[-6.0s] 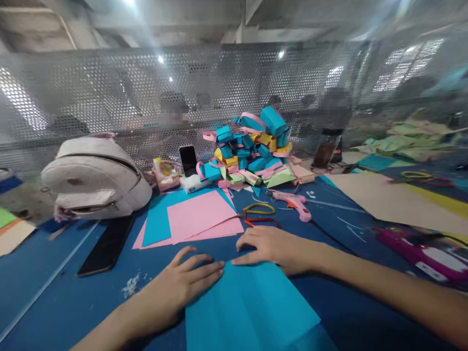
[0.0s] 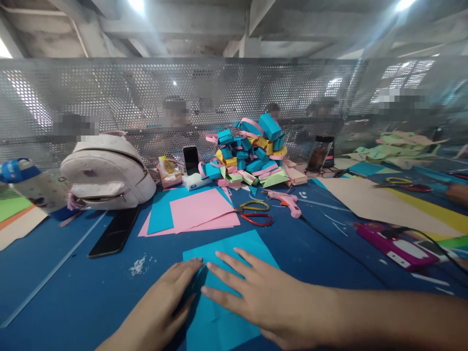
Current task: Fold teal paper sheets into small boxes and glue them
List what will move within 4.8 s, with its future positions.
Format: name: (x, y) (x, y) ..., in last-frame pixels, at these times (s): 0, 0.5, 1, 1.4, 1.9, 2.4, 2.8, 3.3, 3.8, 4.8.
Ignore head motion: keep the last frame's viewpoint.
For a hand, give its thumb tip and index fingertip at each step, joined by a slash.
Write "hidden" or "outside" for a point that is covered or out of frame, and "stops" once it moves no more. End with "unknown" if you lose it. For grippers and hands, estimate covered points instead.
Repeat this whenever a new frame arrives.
creased teal paper sheet: (230, 295) (225, 295) (229, 298) (228, 292) (238, 306) (218, 277) (228, 288) (232, 301) (231, 303) (226, 298)
left hand: (189, 291)/(209, 261) (180, 286)/(206, 262) (182, 341)/(217, 276) (198, 324)/(222, 288) (193, 259)/(198, 217) (178, 247)/(184, 217) (195, 248)/(201, 238) (209, 255)/(210, 256) (182, 276)/(195, 257) (211, 240)/(213, 240)
right hand: (256, 329)/(205, 291) (241, 304)/(208, 284) (273, 314)/(220, 275) (254, 328)/(220, 293) (236, 250)/(229, 251) (246, 216)/(246, 218) (254, 220)/(245, 199) (235, 264)/(231, 260) (248, 299)/(235, 252) (267, 229)/(257, 227)

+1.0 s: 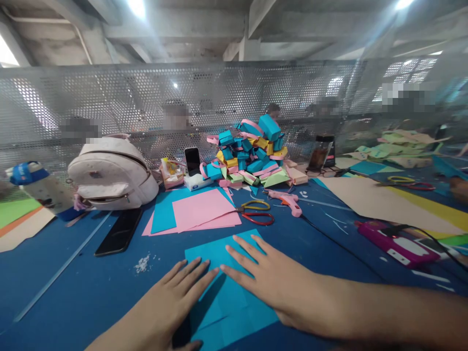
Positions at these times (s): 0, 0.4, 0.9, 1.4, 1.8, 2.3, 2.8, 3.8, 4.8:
creased teal paper sheet: (230, 292) (230, 287) (239, 298) (220, 272) (229, 284) (234, 296) (233, 298) (228, 293) (223, 249)
left hand: (186, 332)/(219, 271) (201, 317)/(224, 283) (196, 253)/(201, 213) (181, 244)/(187, 216) (198, 245)/(203, 236) (211, 252)/(212, 253) (185, 272)/(198, 255) (213, 238)/(215, 238) (202, 226)/(200, 228)
right hand: (273, 309)/(222, 271) (255, 321)/(222, 287) (237, 246)/(230, 247) (246, 213)/(246, 216) (254, 219)/(246, 198) (237, 260)/(232, 257) (249, 294)/(237, 249) (267, 226)/(257, 225) (241, 223)/(235, 214)

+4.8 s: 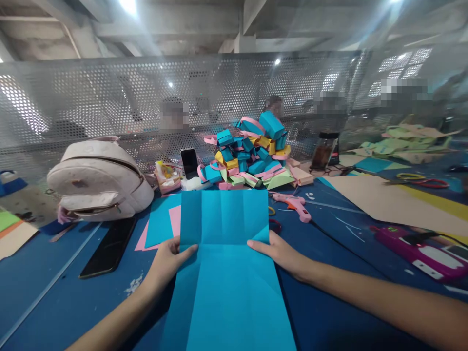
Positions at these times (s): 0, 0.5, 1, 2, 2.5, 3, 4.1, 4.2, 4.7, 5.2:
creased teal paper sheet: (228, 271) (230, 273) (236, 282) (234, 295) (237, 295) (237, 297) (234, 270) (226, 264) (225, 288) (234, 302)
left hand: (202, 244)/(199, 245) (203, 247)/(203, 241) (206, 257)/(202, 250) (213, 264)/(200, 261) (216, 280)/(212, 250) (220, 278)/(212, 252) (200, 246)/(196, 235) (198, 246)/(193, 233) (195, 254)/(187, 240) (199, 257)/(195, 258)
right hand: (247, 240)/(239, 225) (250, 241)/(238, 227) (251, 247)/(238, 231) (246, 269)/(250, 267) (247, 272)/(246, 263) (246, 272)/(247, 263) (260, 213)/(244, 202) (269, 218)/(244, 215) (196, 314)/(189, 293) (213, 300)/(195, 286)

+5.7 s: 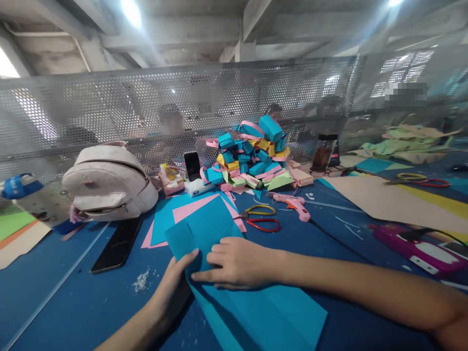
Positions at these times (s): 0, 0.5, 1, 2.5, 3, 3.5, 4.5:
creased teal paper sheet: (235, 291) (238, 277) (240, 280) (248, 296) (286, 284) (273, 285) (259, 240)
left hand: (204, 249)/(206, 248) (200, 250)/(205, 235) (198, 248)/(207, 234) (222, 268)/(233, 214) (228, 211)/(249, 183) (214, 236)/(221, 173) (239, 232)/(242, 190)
right hand: (213, 288)/(195, 276) (215, 275)/(197, 262) (217, 261)/(198, 248) (205, 276)/(194, 255) (228, 211)/(248, 228) (219, 240)/(222, 248) (235, 201)/(259, 224)

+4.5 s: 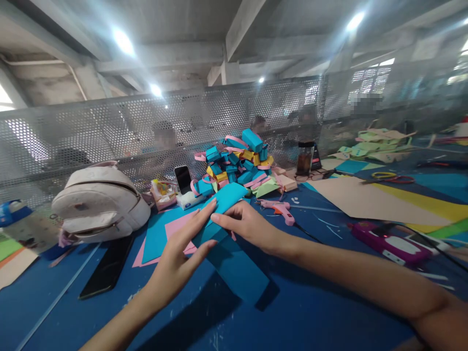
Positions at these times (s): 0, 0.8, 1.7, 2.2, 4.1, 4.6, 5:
creased teal paper sheet: (230, 249) (228, 245) (230, 250) (230, 247) (193, 226) (193, 236) (219, 263)
left hand: (216, 242)/(215, 205) (204, 231)/(214, 211) (206, 236)/(222, 216) (203, 236)/(222, 216) unknown
right hand: (208, 216)/(232, 234) (205, 226)/(210, 224) (212, 221)/(212, 221) (215, 220)/(216, 220) (217, 200)/(219, 200) (212, 209)/(228, 216) (221, 228)/(236, 223)

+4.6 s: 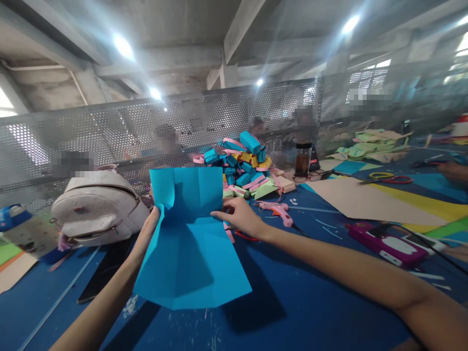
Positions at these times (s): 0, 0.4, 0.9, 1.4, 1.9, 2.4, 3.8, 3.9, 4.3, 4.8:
creased teal paper sheet: (190, 239) (217, 265) (225, 280) (212, 283) (218, 283) (218, 284) (218, 301) stops
right hand: (210, 212)/(225, 218) (218, 230)/(233, 225) (222, 252)/(237, 241) (218, 262)/(236, 252) (219, 250)/(225, 248) (218, 256)/(218, 254) (205, 259)/(201, 259) stops

